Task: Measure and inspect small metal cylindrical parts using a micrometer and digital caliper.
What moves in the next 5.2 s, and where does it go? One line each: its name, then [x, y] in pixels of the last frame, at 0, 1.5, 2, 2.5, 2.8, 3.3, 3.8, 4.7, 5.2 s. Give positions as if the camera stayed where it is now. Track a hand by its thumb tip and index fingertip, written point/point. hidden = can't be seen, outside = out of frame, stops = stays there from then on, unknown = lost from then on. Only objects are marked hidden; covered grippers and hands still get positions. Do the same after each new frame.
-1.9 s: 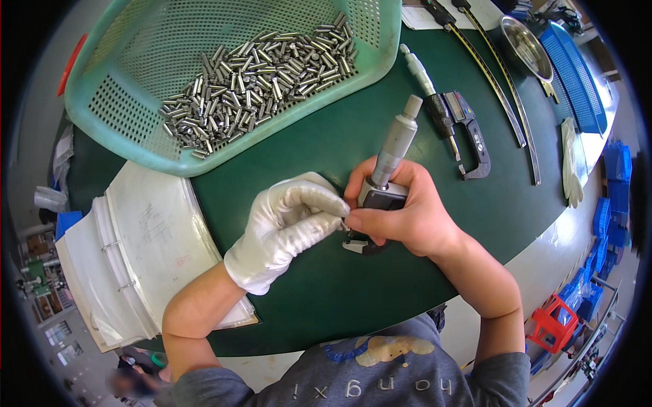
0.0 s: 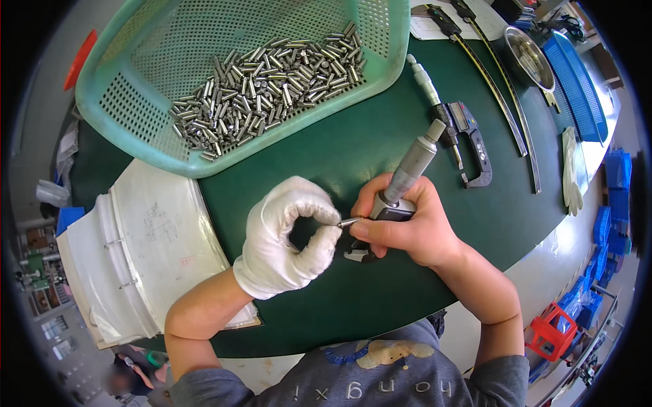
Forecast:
grey digital micrometer: [391, 203] [379, 190] [374, 188] [403, 177] [398, 173] [409, 172] [401, 179] [399, 179] [401, 173]
small steel pin: hidden hidden hidden [334, 191] [349, 201] [353, 221] [358, 234] [358, 236] [353, 229]
left hand: [332, 228]/[325, 219] [208, 97]/[208, 83] [214, 88]/[213, 83] [324, 189]/[326, 181] [342, 204]/[340, 195] [347, 227]/[345, 218] [353, 238]/[352, 227] [353, 241]/[352, 228] [349, 232]/[350, 223]
right hand: [356, 234]/[364, 216] [350, 210]/[353, 195] [346, 207]/[350, 191] [400, 155]/[372, 173] [363, 200]/[371, 174] [436, 124]/[380, 168] [424, 131]/[371, 179] [422, 128]/[369, 182] [429, 124]/[369, 173]

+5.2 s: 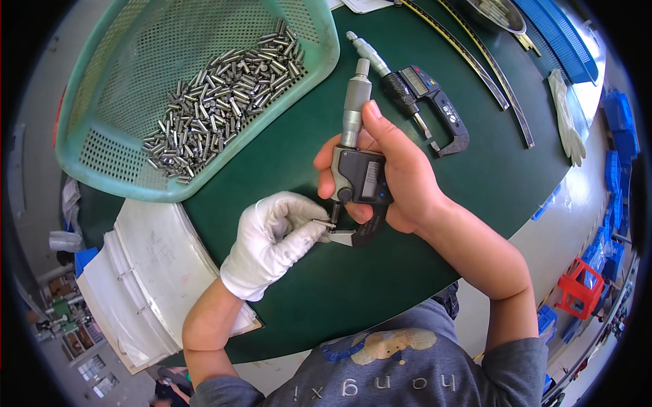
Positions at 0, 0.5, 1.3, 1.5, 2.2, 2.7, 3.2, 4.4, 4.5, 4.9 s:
grey digital micrometer: [354, 160] [357, 163] [361, 157] [363, 156] [378, 160] [366, 171] [358, 158] stops
small steel pin: [324, 224] [325, 226] [322, 219] [328, 218] [343, 218] [324, 231] [319, 220] stops
left hand: [319, 228]/[320, 219] [320, 230]/[320, 218] [317, 225]/[320, 211] [316, 219]/[325, 208] [293, 195]/[326, 212] [293, 195]/[323, 212] [313, 230]/[320, 211] [322, 230]/[319, 216] [319, 229]/[317, 215] [317, 226]/[316, 216]
right hand: [373, 101]/[323, 167] [379, 105]/[328, 167] [383, 102]/[328, 161] [390, 102]/[333, 158] [418, 97]/[350, 156] [405, 114]/[342, 170] [382, 108]/[330, 161] [387, 100]/[329, 166] stops

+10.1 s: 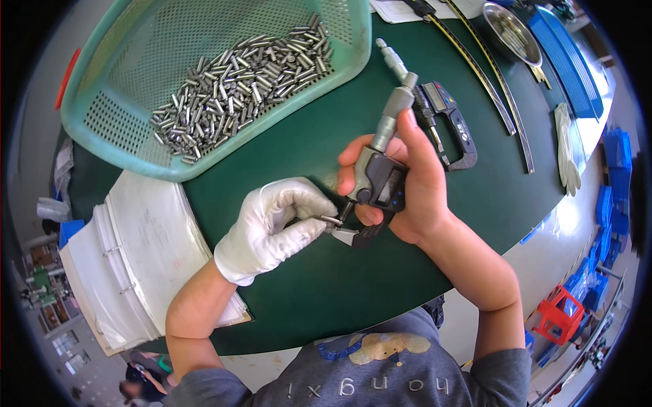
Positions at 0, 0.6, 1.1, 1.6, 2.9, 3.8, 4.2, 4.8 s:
left hand: [321, 224]/[325, 212] [330, 228]/[332, 217] [331, 229]/[330, 220] [328, 227]/[327, 216] [187, 97]/[182, 94] [323, 223]/[322, 214] [327, 232]/[327, 223] [326, 236]/[324, 221]
right hand: [409, 108]/[346, 164] [416, 111]/[350, 159] [418, 108]/[348, 167] [409, 111]/[347, 162] [400, 114]/[343, 153] [400, 114]/[343, 158] [396, 116]/[340, 168] [394, 110]/[342, 169]

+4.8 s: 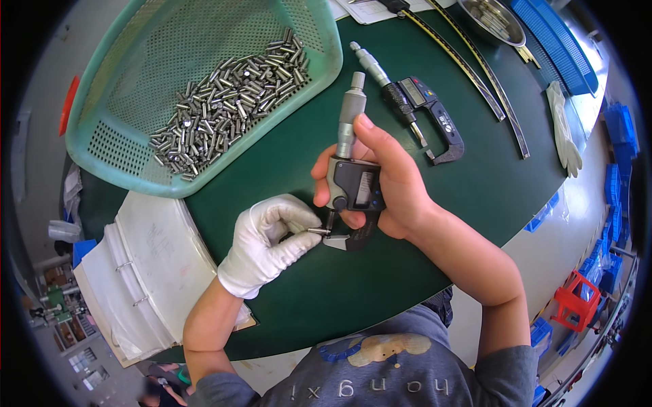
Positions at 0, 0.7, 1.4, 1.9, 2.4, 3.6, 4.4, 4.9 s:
grey digital micrometer: [350, 169] [352, 170] [350, 170] [344, 184] [338, 199] stops
small steel pin: [319, 231] [320, 231] [318, 230] [305, 228] [303, 234] stops
left hand: [318, 240]/[314, 226] [316, 238]/[313, 229] [315, 238]/[313, 228] [303, 237]/[294, 226] [298, 241]/[290, 227] [295, 242]/[297, 244] [292, 242]/[296, 240] [298, 239]/[296, 234]
right hand: [366, 112]/[324, 175] [372, 112]/[319, 171] [369, 110]/[318, 173] [329, 176]/[317, 193] [312, 240]/[313, 215] [312, 245]/[311, 220] [314, 240]/[309, 215] [312, 239]/[309, 214]

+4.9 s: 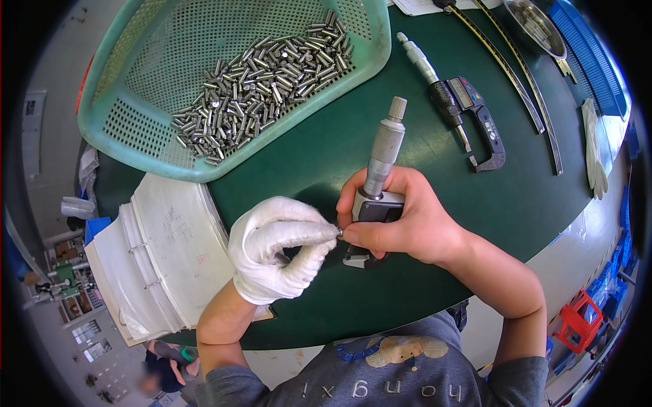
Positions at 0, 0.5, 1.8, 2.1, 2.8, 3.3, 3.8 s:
grey digital micrometer: [376, 199] [377, 198] [400, 177] [401, 176] [397, 175] [396, 176] [406, 160]
small steel pin: [340, 233] [339, 231] [354, 238] [353, 237] [352, 237] [348, 236] [352, 211]
left hand: [330, 237]/[330, 232] [332, 240]/[327, 229] [348, 239]/[348, 231] [348, 239]/[348, 231] [345, 236]/[342, 228] [343, 237]/[343, 225] [318, 196]/[343, 197]
right hand: [347, 238]/[344, 211] [348, 236]/[344, 209] [425, 115]/[361, 179] [436, 113]/[364, 179] [425, 121]/[364, 177] [421, 115]/[358, 180] [443, 114]/[378, 153]

